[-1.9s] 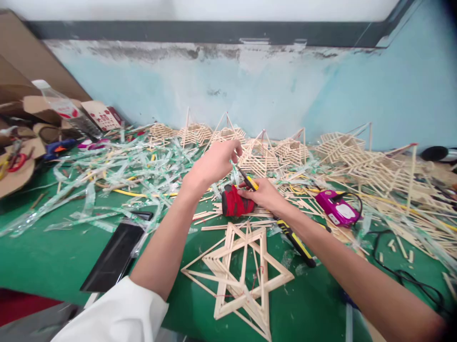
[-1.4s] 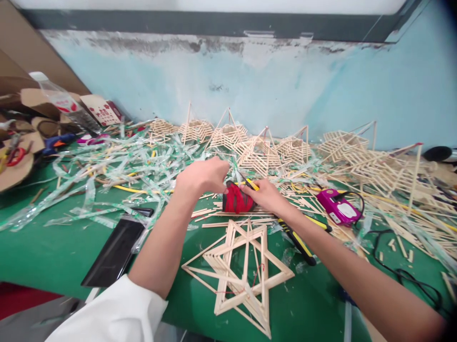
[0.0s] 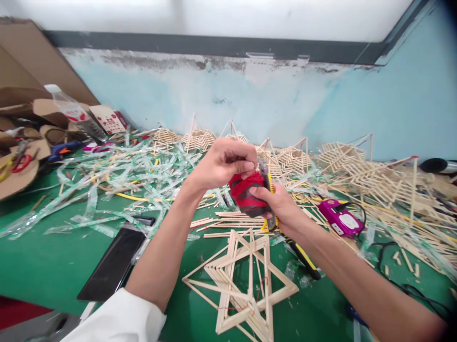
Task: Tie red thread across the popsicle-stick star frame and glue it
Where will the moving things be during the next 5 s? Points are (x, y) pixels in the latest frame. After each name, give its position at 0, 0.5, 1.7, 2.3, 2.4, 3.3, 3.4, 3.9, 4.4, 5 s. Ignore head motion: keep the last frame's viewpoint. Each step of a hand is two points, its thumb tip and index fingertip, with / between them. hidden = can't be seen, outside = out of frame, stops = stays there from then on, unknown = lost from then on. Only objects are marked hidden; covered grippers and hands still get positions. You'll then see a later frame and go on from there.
red thread spool: (249, 194) (253, 199) (228, 221) stops
yellow utility knife: (268, 182) hidden (262, 200) (264, 202) (261, 198) (266, 172) (266, 171) (272, 167) (277, 171) (274, 173)
left hand: (269, 167)/(246, 177) (283, 177)/(261, 188) (259, 152)/(247, 162) (248, 137)/(242, 152) (250, 140)/(242, 156) (228, 157)/(226, 166) (229, 160)/(228, 167) (236, 169)/(230, 177) (243, 181)/(239, 185) (256, 184)/(238, 194)
right hand: (248, 188)/(251, 189) (242, 197)/(255, 183) (249, 196)/(251, 202) (249, 204)/(254, 202) (246, 198)/(252, 196) (254, 171)/(259, 162) (256, 170)/(260, 162) (260, 167)/(266, 160) (265, 169)/(269, 161) (262, 170)/(266, 167)

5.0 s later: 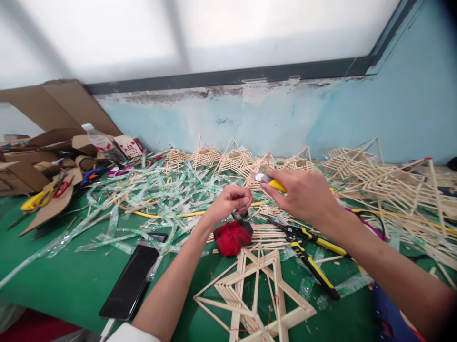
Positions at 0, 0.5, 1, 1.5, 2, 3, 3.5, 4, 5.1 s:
yellow utility knife: (276, 185) (269, 190) (271, 189) (272, 190) (272, 190) (286, 181) (282, 186) (269, 191) (279, 185)
left hand: (258, 198)/(242, 208) (258, 206)/(246, 216) (251, 201)/(243, 213) (245, 199)/(244, 209) (242, 199)/(244, 208) (246, 206)/(254, 215) (254, 207)/(258, 209) (259, 209)/(258, 216) (254, 215)/(247, 231)
right hand: (264, 183)/(269, 179) (259, 189)/(262, 184) (262, 189)/(266, 185) (263, 190)/(268, 186) (263, 190)/(268, 185) (274, 181)/(276, 173) (269, 187)/(272, 179) (259, 190)/(262, 183) (266, 185)/(270, 178)

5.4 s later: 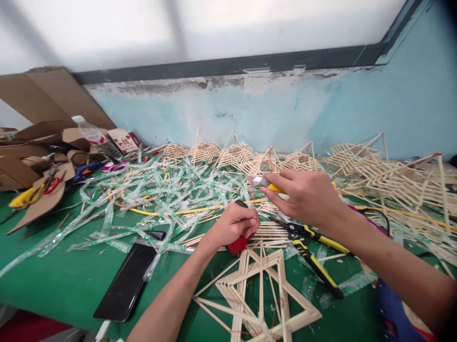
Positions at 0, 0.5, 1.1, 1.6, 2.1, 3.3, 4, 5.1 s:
yellow utility knife: (276, 188) (321, 164) (273, 213) (288, 221) stops
piece of red thread: hidden (252, 228) (257, 195) (271, 213) (287, 236) (251, 267) (271, 276) (292, 288)
left hand: (259, 222)/(249, 237) (256, 217)/(243, 234) (254, 194)/(259, 204) (267, 209)/(263, 224) (268, 235)/(268, 233) (219, 268)/(220, 274) (275, 335)/(263, 300) (251, 302)/(265, 311)
right hand: (265, 187)/(268, 181) (307, 161)/(308, 158) (273, 205)/(267, 201) (276, 213)/(281, 224) (308, 252)/(314, 256) (271, 258)/(277, 263) (290, 269)/(293, 276) (324, 312)/(326, 320)

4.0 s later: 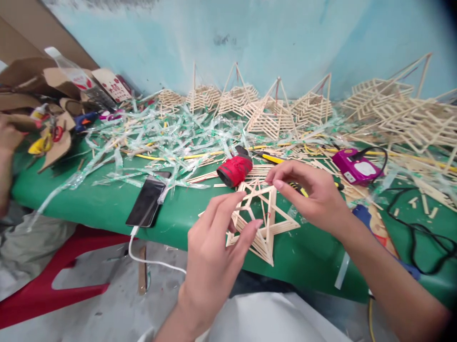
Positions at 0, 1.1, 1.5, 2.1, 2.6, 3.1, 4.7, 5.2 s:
piece of red thread: (257, 188) (274, 198) (278, 197) (261, 193) (242, 188) (243, 191) hidden (240, 202)
left hand: (254, 218)/(247, 197) (237, 198)/(247, 200) (234, 204)/(243, 208) (196, 199)/(202, 190) (229, 209)/(235, 198) (232, 203)/(235, 205) (234, 212)/(227, 212) (234, 208)/(234, 217)
right hand: (275, 182)/(276, 187) (297, 211)/(298, 215) (306, 208)/(306, 213) (286, 198)/(289, 203) (261, 188)/(267, 194) (250, 182)/(258, 189) unknown

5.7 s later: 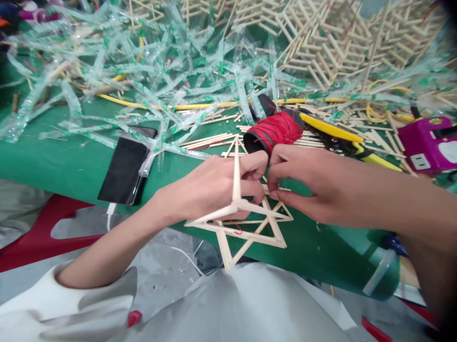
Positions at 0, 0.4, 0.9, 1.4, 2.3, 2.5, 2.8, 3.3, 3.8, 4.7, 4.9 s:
piece of red thread: (266, 187) (266, 176) (272, 175) (283, 166) (263, 185) (262, 182) (260, 184) (263, 181) (261, 186) (264, 182) (262, 183)
left hand: (251, 199)/(249, 205) (261, 203)/(262, 203) (259, 207)/(265, 207) (262, 194)/(262, 199) (265, 191)/(266, 194) (261, 190)/(264, 193) (268, 197)/(258, 195) (259, 191)/(255, 194) (261, 190)/(255, 194) (261, 179)/(267, 184) (256, 182)/(265, 183)
right hand: (271, 193)/(282, 200) (265, 180)/(276, 193) (286, 158)/(282, 182) (302, 179)/(303, 181) (266, 192)/(267, 200) (266, 194)/(269, 201) (265, 190)/(267, 197) (272, 184)/(270, 193) (260, 192)/(266, 196) (266, 190)/(269, 200) (267, 189)/(266, 198)

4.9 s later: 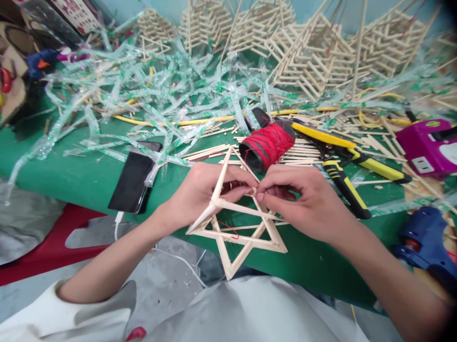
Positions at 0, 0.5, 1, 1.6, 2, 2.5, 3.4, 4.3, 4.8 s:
left hand: (250, 189)/(258, 190) (254, 197)/(247, 199) (252, 194)/(248, 201) (244, 192)/(244, 199) (249, 191)/(246, 199) (252, 198)/(258, 198) (249, 200)/(247, 200) (255, 192)/(249, 195) (257, 192)/(253, 194)
right hand: (261, 196)/(260, 205) (258, 194)/(256, 203) (262, 193)/(254, 194) (261, 193)/(255, 198) (260, 195)/(257, 201) (262, 197)/(262, 202) (263, 194)/(263, 201) (256, 197)/(257, 198) (262, 197)/(263, 201)

